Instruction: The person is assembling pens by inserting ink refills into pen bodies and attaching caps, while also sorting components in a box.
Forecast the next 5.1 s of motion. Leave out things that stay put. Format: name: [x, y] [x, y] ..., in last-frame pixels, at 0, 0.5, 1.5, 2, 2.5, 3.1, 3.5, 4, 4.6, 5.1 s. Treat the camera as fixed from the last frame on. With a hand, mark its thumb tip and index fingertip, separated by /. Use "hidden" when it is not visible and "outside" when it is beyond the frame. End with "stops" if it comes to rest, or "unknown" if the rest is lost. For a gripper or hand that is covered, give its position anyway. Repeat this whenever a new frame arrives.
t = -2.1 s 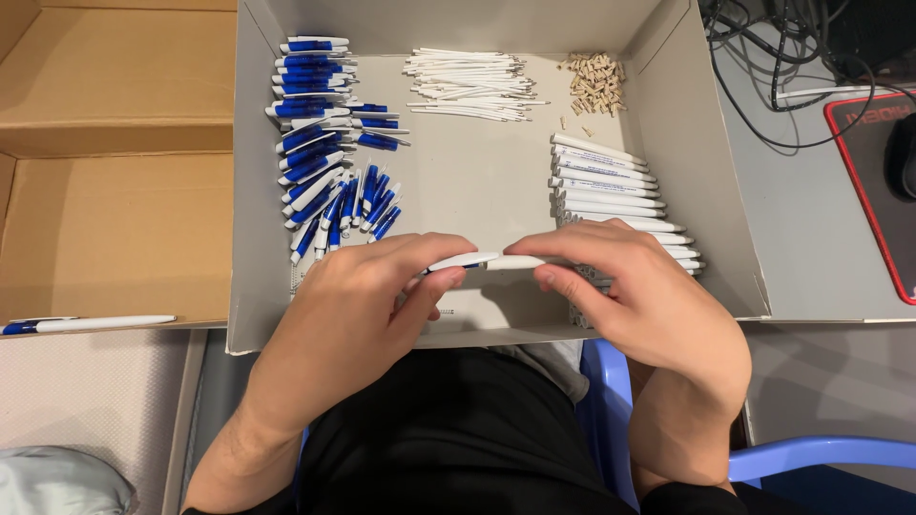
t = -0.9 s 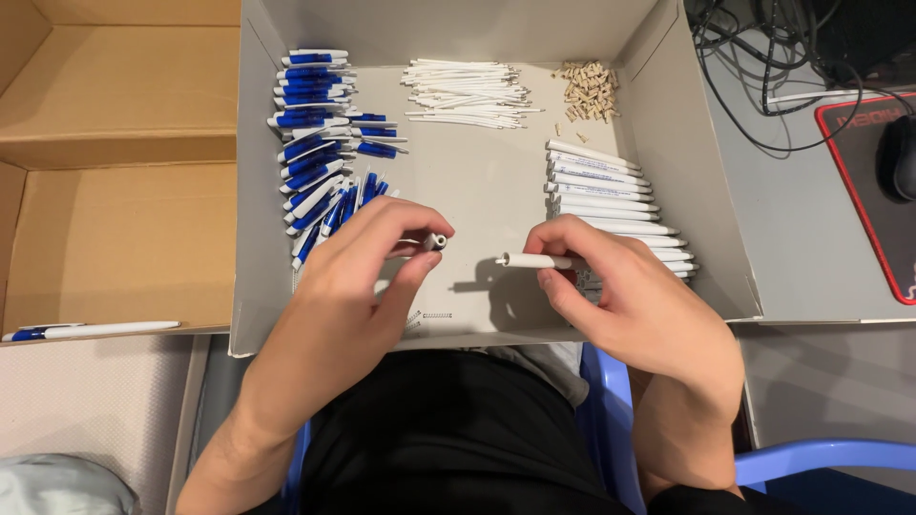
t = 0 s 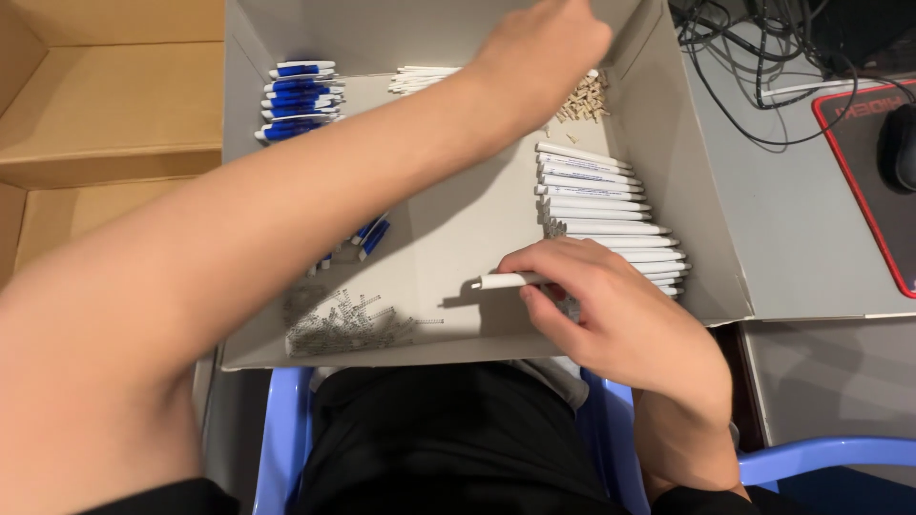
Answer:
white pen barrel: [518, 279] [519, 279] [516, 275] [515, 275] [521, 261] [467, 269] [469, 270] [519, 251] [614, 246] [614, 262]
thin white ink refill: hidden hidden hidden hidden hidden [429, 283] [421, 281] [403, 282] [375, 271] [375, 274]
small metal spring: hidden hidden hidden hidden hidden hidden hidden [442, 273] [414, 257] [414, 261]
left hand: [535, 79]/[557, 54] [546, 79]/[575, 87] [260, 96]/[276, 89] [251, 112]/[256, 105] [165, 183]/[160, 188] [418, 299]/[402, 284] [395, 292]/[376, 308] [329, 307]/[329, 314] [299, 306]/[299, 309] [302, 311]/[296, 312]
right hand: [530, 294]/[505, 274] [528, 291]/[502, 278] [522, 290]/[499, 273] [515, 289]/[497, 270] [520, 275]/[505, 259] [476, 282]/[458, 257] [479, 281]/[459, 258] [524, 265]/[504, 236] [620, 261]/[605, 244] [619, 277]/[608, 254]

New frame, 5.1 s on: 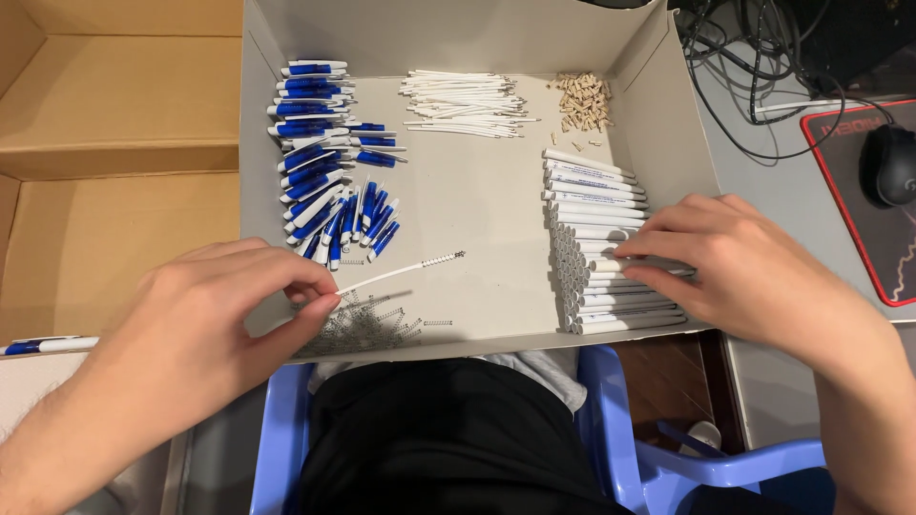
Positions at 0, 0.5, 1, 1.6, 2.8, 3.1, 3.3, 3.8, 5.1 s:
thin white ink refill: [401, 272] [435, 285] [405, 278] [379, 124] hidden hidden hidden hidden hidden
small metal spring: [439, 260] [480, 276] [479, 272] hidden hidden hidden hidden hidden hidden
white pen barrel: [72, 343] [72, 343] [72, 343] [72, 343] [72, 343] [72, 343] [72, 343] [72, 343] [219, 254]
left hand: [327, 308]/[322, 309] [354, 314]/[353, 317] [314, 299]/[316, 305] [321, 130]/[307, 134] [308, 38]/[318, 30] [283, 198]/[262, 116] [305, 223]/[302, 167] [151, 218]/[164, 209] [190, 282]/[201, 271]
right hand: [632, 280]/[620, 258] [580, 263]/[575, 257] [498, 282]/[500, 287] [377, 323]/[367, 324] [662, 157]/[644, 163] [656, 145]/[640, 141] [637, 158]/[619, 137] [640, 167]/[619, 159] [647, 154]/[627, 159]

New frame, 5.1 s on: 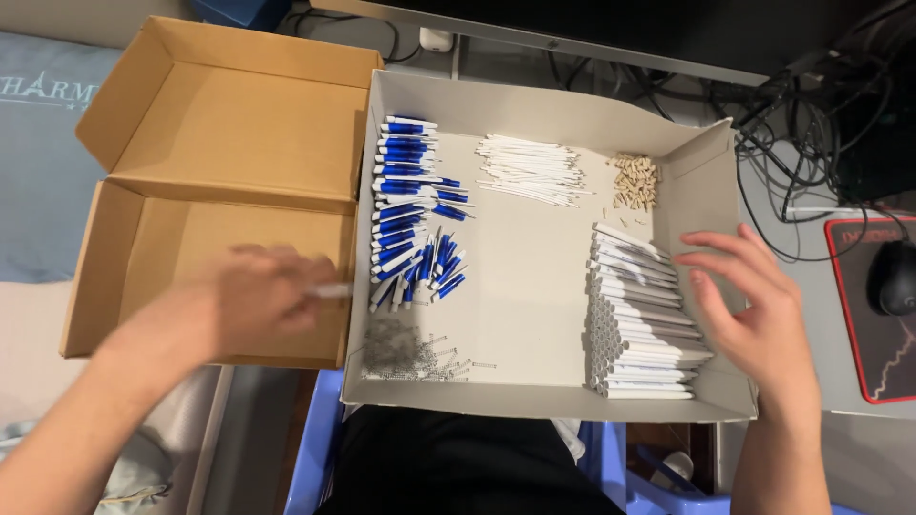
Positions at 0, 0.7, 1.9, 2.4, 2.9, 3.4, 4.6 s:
white pen barrel: [332, 290] [603, 350] [558, 329] [559, 330] [560, 332] [565, 329] [568, 335]
left hand: [301, 306]/[308, 296] [530, 364]/[579, 346] [505, 329]/[505, 318] [505, 332]/[504, 324] [508, 333]/[500, 329] [519, 342]/[516, 314] [510, 338]/[504, 335]
right hand: [698, 270]/[679, 268] [593, 353]/[583, 333] [598, 325]/[585, 337] [596, 321]/[598, 355] [598, 322]/[603, 356] [602, 321]/[597, 339] [585, 338]/[580, 329]

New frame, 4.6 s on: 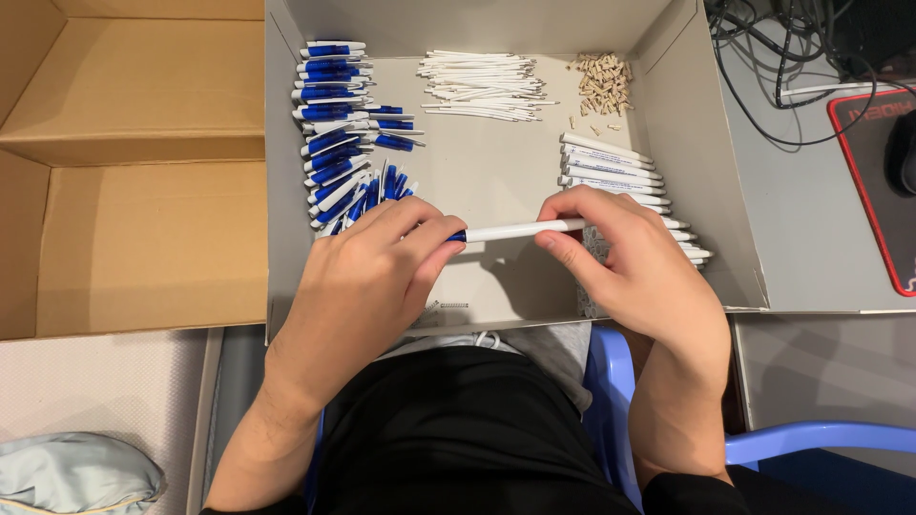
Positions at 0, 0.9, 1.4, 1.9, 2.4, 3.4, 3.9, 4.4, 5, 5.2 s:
right hand: [546, 234]/[542, 230] [545, 229]/[541, 246] [541, 234]/[536, 239] [539, 239]/[535, 241] [539, 241]/[533, 243] [535, 244]/[526, 243] [537, 246]/[523, 239] [539, 245]/[524, 247] [543, 247]/[539, 236] [546, 252]/[542, 239]

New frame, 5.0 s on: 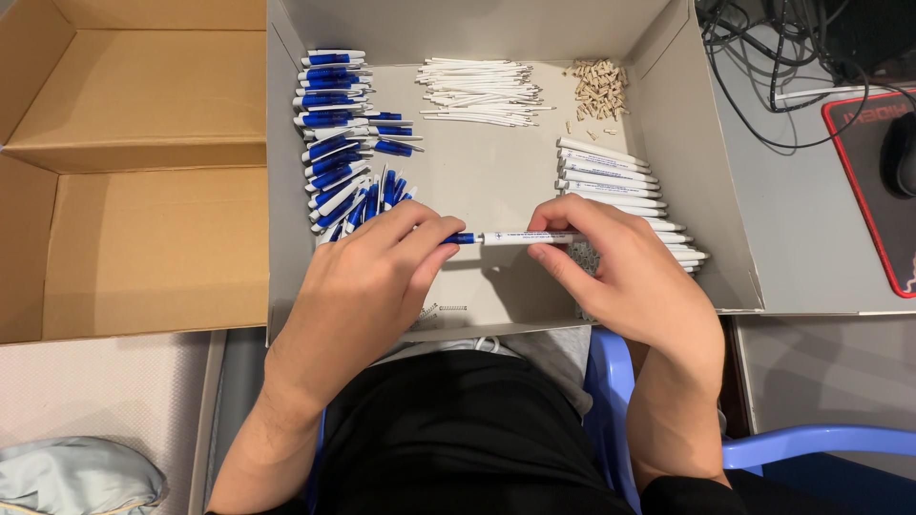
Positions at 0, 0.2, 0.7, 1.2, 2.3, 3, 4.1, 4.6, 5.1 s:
white pen barrel: [530, 237] [533, 244] [539, 238] [592, 211] [637, 224] [632, 224] [619, 224] [612, 226] [590, 239]
blue and white pen cap: [458, 239] [447, 236] [448, 242] [412, 192] hidden hidden hidden hidden hidden
left hand: [447, 243]/[451, 232] [442, 240]/[444, 232] [441, 256]/[450, 236] [412, 208]/[416, 182] [599, 70]/[610, 95] [604, 66]/[610, 88] [352, 112]/[373, 114] [275, 140]/[298, 164] [454, 226]/[451, 191]
right hand: [539, 249]/[535, 238] [542, 253]/[538, 241] [547, 251]/[542, 236] [590, 226]/[592, 210] [637, 235]/[644, 223] [628, 235]/[637, 223] [618, 234]/[625, 225] [613, 236]/[617, 229] [596, 250]/[589, 237]

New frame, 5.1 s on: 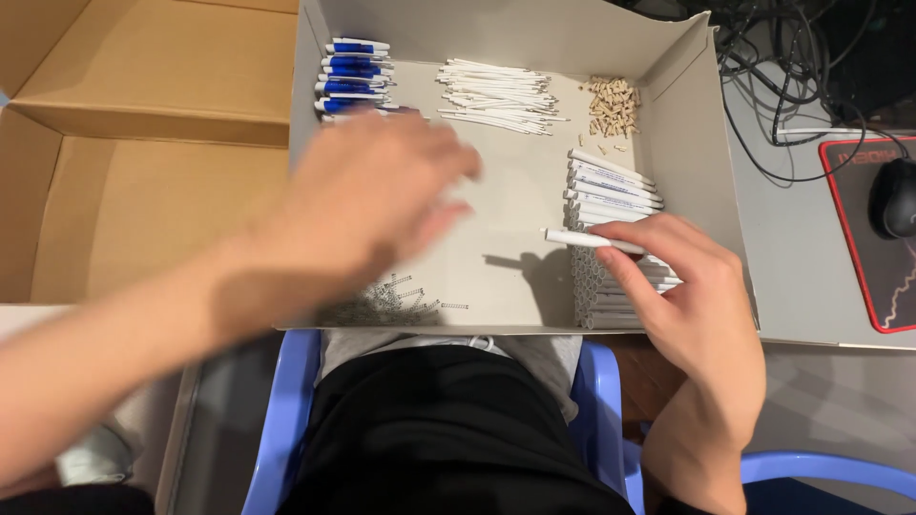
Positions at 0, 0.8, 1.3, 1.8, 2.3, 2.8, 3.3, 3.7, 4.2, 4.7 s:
white pen barrel: [595, 240] [527, 270] [566, 259] [634, 226] [640, 247] [634, 250] hidden hidden hidden hidden
thin white ink refill: hidden [467, 278] [450, 267] [437, 258] [439, 261] [441, 261] [450, 266] [433, 267] [344, 217] [412, 127]
small metal spring: hidden hidden [500, 263] [483, 249] [485, 250] [487, 252] [496, 259] [478, 261] hidden hidden
left hand: [464, 216]/[463, 182] [450, 281]/[443, 292] [377, 274]/[374, 275] [358, 275]/[359, 277] [363, 279]/[363, 271] [363, 279]/[363, 272] [369, 277]/[369, 277] [354, 278]/[355, 278] [263, 233]/[260, 233] [348, 125]/[342, 131]
right hand: [601, 252]/[595, 239] [538, 279]/[533, 264] [579, 270]/[573, 253] [653, 240]/[646, 221] [657, 260]/[650, 245] [661, 265]/[648, 251] [628, 248]/[625, 244] [501, 265]/[504, 268] [442, 275]/[448, 282] [484, 244]/[482, 248]

